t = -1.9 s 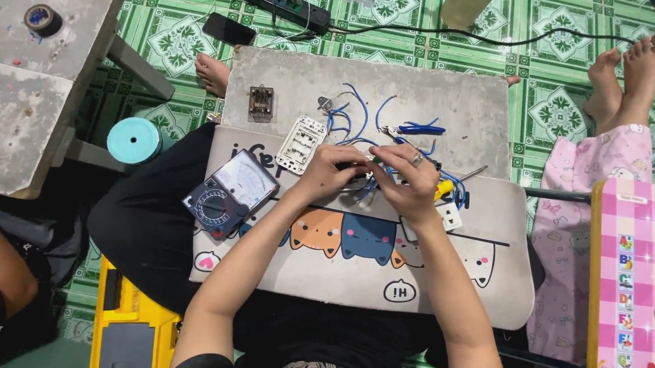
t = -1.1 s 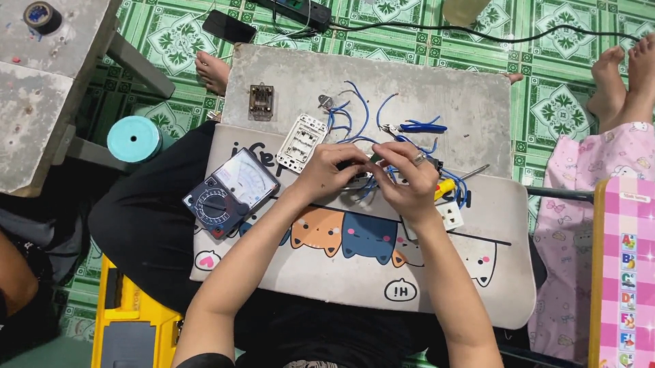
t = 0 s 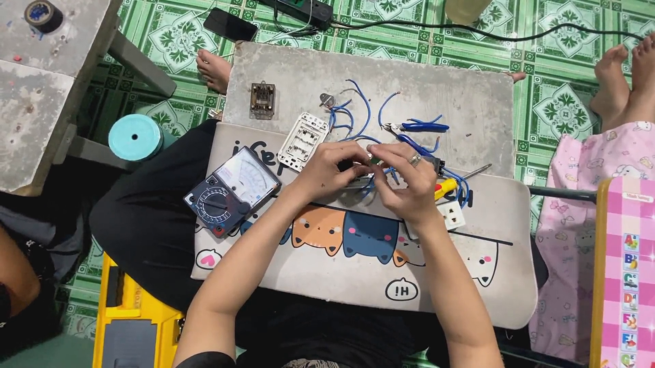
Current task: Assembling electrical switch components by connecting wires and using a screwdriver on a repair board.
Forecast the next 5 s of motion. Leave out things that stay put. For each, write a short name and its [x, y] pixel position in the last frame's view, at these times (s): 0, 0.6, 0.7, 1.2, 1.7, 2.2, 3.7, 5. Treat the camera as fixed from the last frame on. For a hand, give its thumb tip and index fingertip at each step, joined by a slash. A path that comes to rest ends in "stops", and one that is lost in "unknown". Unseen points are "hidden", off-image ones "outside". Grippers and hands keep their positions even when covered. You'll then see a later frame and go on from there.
left hand: [370, 166]/[372, 164] [370, 167]/[372, 165] [371, 166]/[373, 165] [371, 167]/[372, 166] [372, 167]/[373, 165] [370, 163]/[372, 163] [372, 165]/[373, 165] [365, 180]/[365, 166]

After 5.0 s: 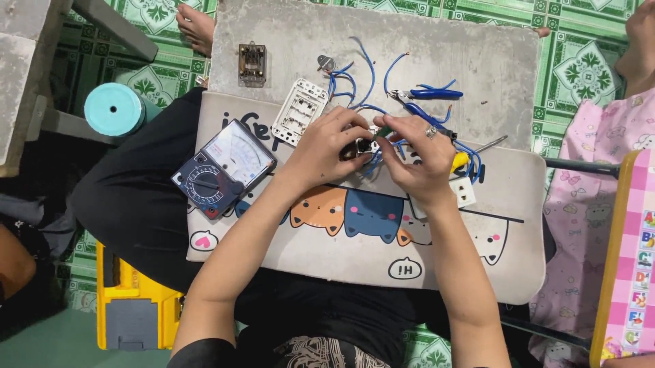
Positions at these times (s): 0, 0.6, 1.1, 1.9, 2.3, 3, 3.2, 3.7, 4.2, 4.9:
left hand: [369, 155]/[369, 140] [373, 141]/[383, 140] [375, 141]/[379, 141] [375, 138]/[381, 137] [375, 139]/[378, 141] [378, 140]/[380, 140] stops
right hand: [375, 134]/[378, 118] [377, 133]/[384, 125] [376, 133]/[381, 123] [381, 132]/[377, 128] [380, 132]/[377, 124] [382, 130]/[376, 133] [381, 129]/[382, 132] [381, 130]/[378, 121] [376, 133]/[372, 128] [382, 125]/[380, 120]

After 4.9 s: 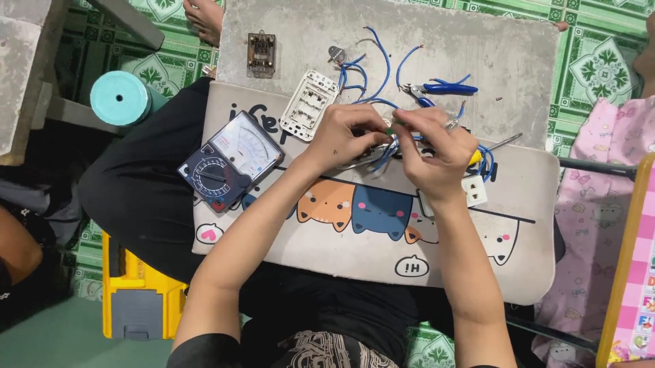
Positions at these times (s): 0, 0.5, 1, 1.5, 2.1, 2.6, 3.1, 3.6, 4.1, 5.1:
small green-handled screwdriver: [391, 131] [391, 131] [393, 132] [392, 131] [394, 140] [392, 140] [397, 138] [394, 140] [393, 145] [400, 139]
right hand: [396, 120]/[394, 115] [395, 122]/[389, 117] [387, 128]/[388, 122] [397, 124]/[391, 117] [387, 129]/[390, 125] [391, 134]/[393, 123] [398, 128]/[402, 116] [395, 132]/[396, 121] [395, 135]/[393, 123] [401, 123]/[414, 113]

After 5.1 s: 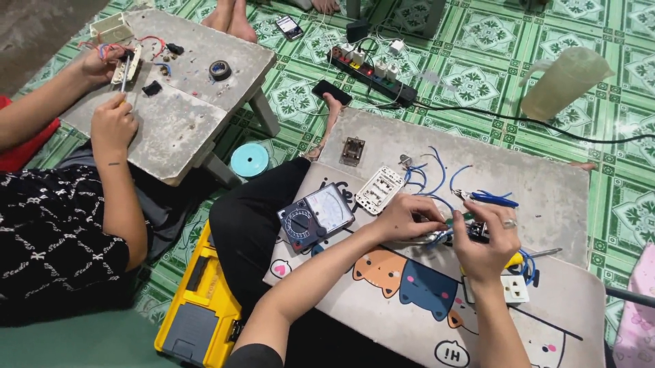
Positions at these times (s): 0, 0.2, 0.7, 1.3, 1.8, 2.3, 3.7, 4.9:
small green-handled screwdriver: [453, 220] [453, 217] [450, 217] [449, 216] [448, 217] hidden [469, 224] [459, 224]
right hand: [455, 208]/[466, 202] [451, 210]/[466, 201] [449, 214]/[457, 203] [445, 214]/[451, 207] [449, 214]/[450, 203] [451, 216]/[454, 208] [456, 217]/[455, 205] [447, 215]/[450, 211]

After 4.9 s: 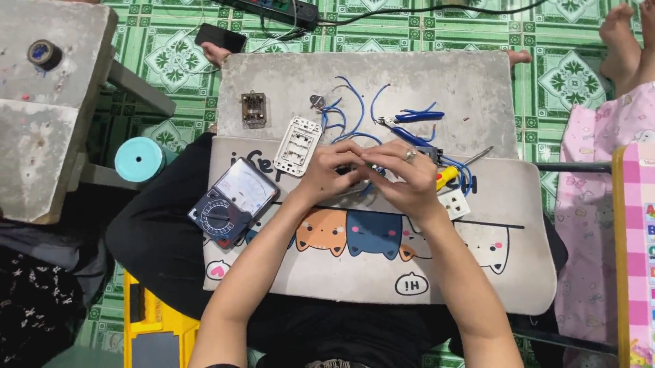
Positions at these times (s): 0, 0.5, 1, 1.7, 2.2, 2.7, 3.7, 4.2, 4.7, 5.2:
small green-handled screwdriver: [372, 169] [424, 144] [427, 147] [429, 151] [399, 141] [390, 146] [390, 152] [390, 169] [387, 171] [387, 193]
white switch-socket unit with blue wires: [353, 175] [358, 174] [340, 169] [335, 164] [333, 163] [351, 170] [338, 151] [340, 158] [335, 151] [337, 158]
left hand: [374, 167]/[367, 169] [366, 172]/[365, 169] [344, 151]/[358, 157] [321, 142]/[342, 145] [338, 157]/[340, 145] [363, 164]/[345, 140] [334, 139]/[338, 132] [337, 143]/[353, 124] [337, 149]/[345, 121] [344, 162]/[352, 133]
right hand: [359, 161]/[358, 158] [414, 125]/[408, 115] [416, 127]/[411, 117] [416, 126]/[406, 114] [384, 139]/[388, 131] [378, 142]/[392, 143] [377, 142]/[365, 134] [360, 158]/[360, 161] [362, 161]/[356, 166] [366, 174]/[361, 175]

